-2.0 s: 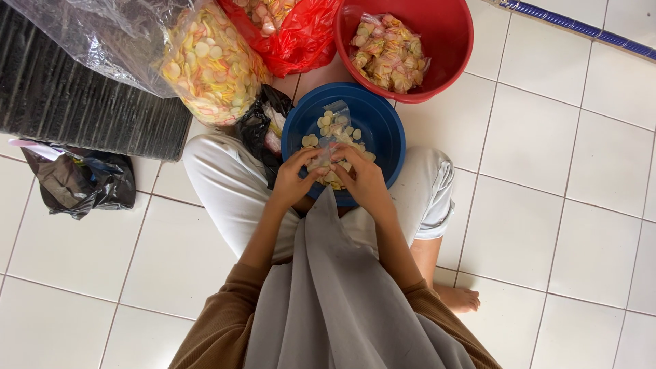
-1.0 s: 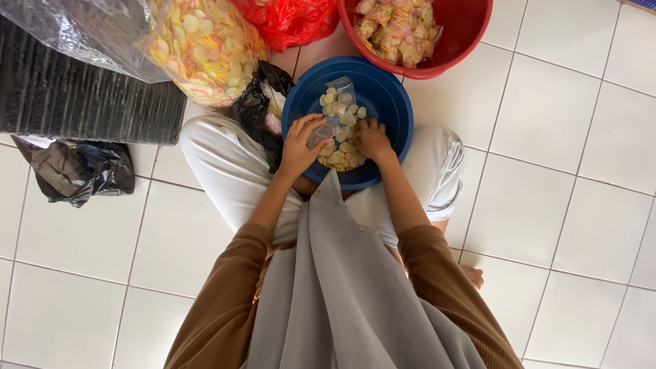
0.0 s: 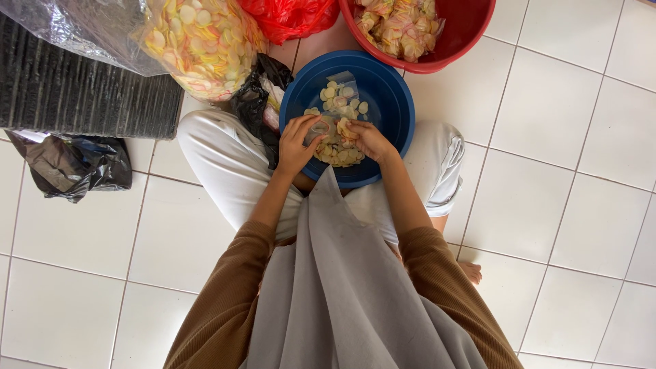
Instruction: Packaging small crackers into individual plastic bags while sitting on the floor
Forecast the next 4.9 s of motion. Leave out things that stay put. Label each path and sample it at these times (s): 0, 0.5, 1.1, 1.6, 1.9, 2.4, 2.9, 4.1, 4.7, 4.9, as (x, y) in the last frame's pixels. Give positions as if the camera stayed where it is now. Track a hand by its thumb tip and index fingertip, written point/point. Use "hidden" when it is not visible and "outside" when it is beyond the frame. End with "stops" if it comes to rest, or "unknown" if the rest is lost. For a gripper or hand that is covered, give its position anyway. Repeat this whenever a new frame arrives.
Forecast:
small clear plastic bag: (319, 130) (320, 130) (319, 130) (316, 132) (315, 131) (314, 130) (310, 123) (298, 126) (308, 140) (310, 137)
handful of small round crackers: (345, 129) (348, 130) (350, 129) (341, 117) (330, 117) (322, 116) (312, 119) hidden hidden hidden
handful of small round crackers: hidden hidden hidden hidden hidden hidden hidden (329, 134) (310, 132) (309, 130)
left hand: (325, 133)/(321, 115) (327, 135)/(320, 113) (327, 135)/(321, 114) (327, 137)/(312, 108) (325, 136)/(310, 107) (325, 136)/(309, 107) (319, 129)/(308, 109) (283, 115)/(304, 109) (303, 129)/(321, 121) (300, 129)/(320, 123)
right hand: (344, 122)/(340, 120) (346, 121)/(342, 123) (349, 122)/(342, 115) (341, 114)/(339, 98) (329, 113)/(326, 98) (326, 118)/(321, 103) (339, 111)/(333, 102) (332, 133)/(330, 129) (316, 129)/(308, 122) (318, 126)/(303, 119)

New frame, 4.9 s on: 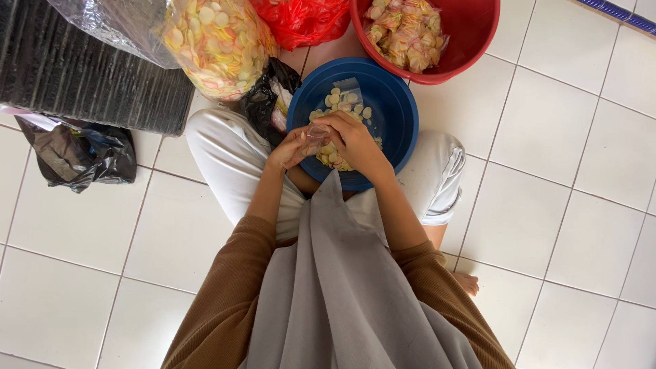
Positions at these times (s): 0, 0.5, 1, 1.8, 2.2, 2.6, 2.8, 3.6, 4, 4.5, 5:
handful of small round crackers: hidden hidden hidden hidden hidden (343, 116) (337, 111) (311, 123) (302, 129) hidden hidden
left hand: (308, 131)/(327, 127) (305, 131)/(326, 128) (305, 128)/(325, 125) (291, 124)/(320, 126) (290, 121)/(318, 123) (291, 121)/(318, 119) (295, 122)/(320, 121) (296, 123)/(318, 124) (293, 116)/(318, 123) (313, 123)/(326, 136) (331, 117)/(337, 134)
right hand: (327, 127)/(313, 118) (321, 127)/(305, 116) (312, 123)/(303, 113) (320, 141)/(311, 120) (322, 140)/(324, 136) (337, 117)/(339, 113) (337, 108)/(337, 103) (312, 118)/(307, 114) (311, 122)/(301, 111) (314, 125)/(309, 104) (329, 132)/(325, 108)

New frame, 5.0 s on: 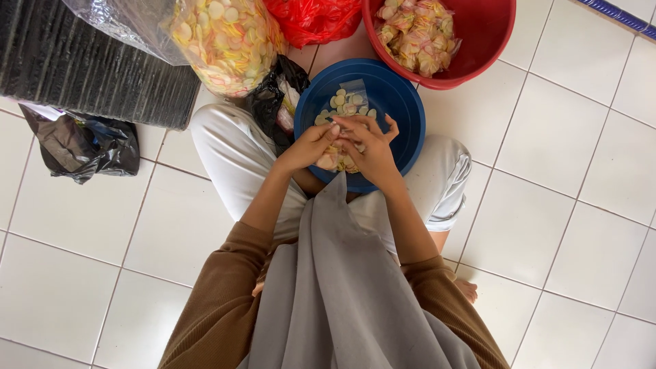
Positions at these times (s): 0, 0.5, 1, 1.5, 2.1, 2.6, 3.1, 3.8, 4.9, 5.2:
small clear plastic bag: (330, 154) (333, 147) (319, 146) (321, 146) (340, 146) (345, 150) (345, 150) (348, 160) (349, 168) (343, 173)
handful of small round crackers: hidden hidden hidden (355, 147) (372, 125) (365, 137) (355, 144) (354, 159) hidden hidden
left hand: (340, 125)/(345, 142) (340, 140)/(347, 144) (326, 132)/(328, 136) (305, 122)/(337, 121) (338, 137)/(353, 128) (344, 144)/(357, 132) (340, 141)/(354, 129) (339, 149)/(356, 138) (347, 141)/(368, 151) (343, 145)/(350, 169)
right hand: (337, 140)/(335, 117) (366, 116)/(358, 99) (348, 167)/(347, 160) (356, 138)/(345, 137) (371, 127)/(365, 113) (364, 140)/(355, 125) (363, 146)/(347, 137) (347, 159)/(330, 141) (354, 152)/(354, 152) (346, 158)/(345, 163)

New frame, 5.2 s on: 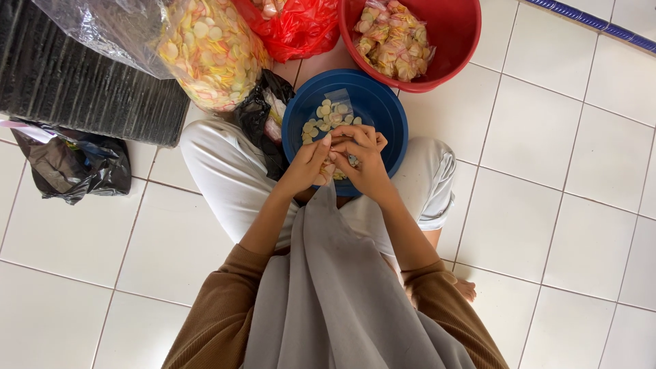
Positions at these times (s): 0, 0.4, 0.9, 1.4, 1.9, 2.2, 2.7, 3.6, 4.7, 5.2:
small clear plastic bag: (328, 167) (333, 157) (333, 158) (337, 159) (337, 150) (341, 133) (369, 95) hidden hidden hidden
small clear plastic bag: (338, 101) (338, 101) (338, 101) (338, 101) (338, 101) (338, 101) (338, 101) (342, 96) (341, 117) (342, 117)
left hand: (327, 141)/(335, 164) (320, 137)/(344, 126) (326, 141)/(325, 147) (335, 144)/(336, 147) (348, 163)/(345, 134) (336, 140)/(336, 133) (352, 97)/(351, 92) (336, 117)/(341, 104) (335, 108)/(335, 110) (340, 110)/(342, 100)
right hand: (329, 150)/(329, 155) (345, 144)/(345, 146) (348, 146)/(349, 150) (344, 146)/(346, 151) (348, 137)/(348, 141) (366, 117)/(358, 129) (390, 94)/(381, 102) (356, 109)/(360, 95) (346, 109)/(347, 113) (345, 107)/(347, 108)

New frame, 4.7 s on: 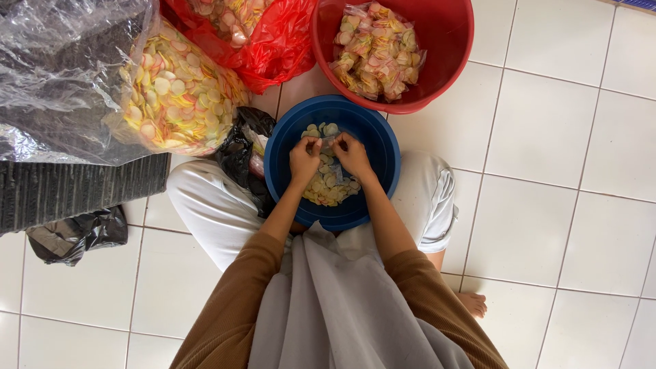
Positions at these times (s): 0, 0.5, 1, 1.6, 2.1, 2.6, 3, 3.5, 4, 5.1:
small clear plastic bag: (328, 147) (328, 148) (327, 147) (329, 148) (331, 153) (330, 186) (302, 180) (301, 178) (297, 179) (292, 184)
handful of small round crackers: hidden hidden hidden hidden hidden hidden hidden hidden (318, 166) (298, 187)
left hand: (320, 140)/(320, 141) (324, 144)/(325, 134) (326, 147)/(323, 137) (324, 150)/(322, 148) (329, 164)/(328, 165) (334, 200)/(337, 184) (305, 187)/(303, 177) (306, 184)/(297, 168) (303, 185)/(292, 169) (302, 186)/(286, 172)
right hand: (332, 141)/(333, 144) (329, 140)/(332, 139) (333, 145)/(333, 142) (336, 146)/(336, 143) (336, 147)/(336, 142) (334, 181)/(325, 174) (341, 158)/(345, 147) (302, 155)/(296, 141) (314, 165)/(318, 152) (291, 185)/(290, 178)

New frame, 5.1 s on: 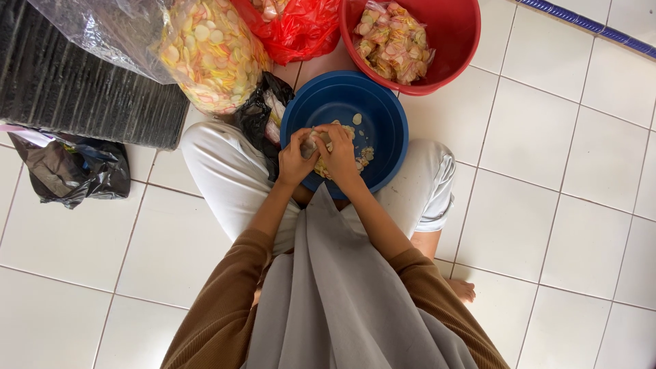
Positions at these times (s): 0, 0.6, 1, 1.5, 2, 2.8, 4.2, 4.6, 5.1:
small clear plastic bag: (309, 147) (312, 145) (320, 152) (315, 139) (313, 140) (314, 142) (316, 142) (316, 142) (297, 134)
handful of small round crackers: hidden hidden hidden (359, 117) (331, 136) (330, 135) (330, 134) (326, 132) (302, 142)
left hand: (319, 147)/(308, 129) (321, 146)/(310, 128) (326, 155)/(320, 131) (324, 142)/(315, 124) (323, 143)/(313, 123) (325, 146)/(316, 124) (325, 147)/(316, 126) (326, 148)/(316, 126) (292, 125)/(303, 117)
right hand: (314, 137)/(315, 128) (321, 141)/(319, 129) (320, 140)/(317, 123) (363, 118)/(358, 105) (330, 144)/(328, 130) (331, 131)/(326, 125) (329, 129)/(323, 118) (329, 130)/(322, 121) (315, 165)/(308, 137)

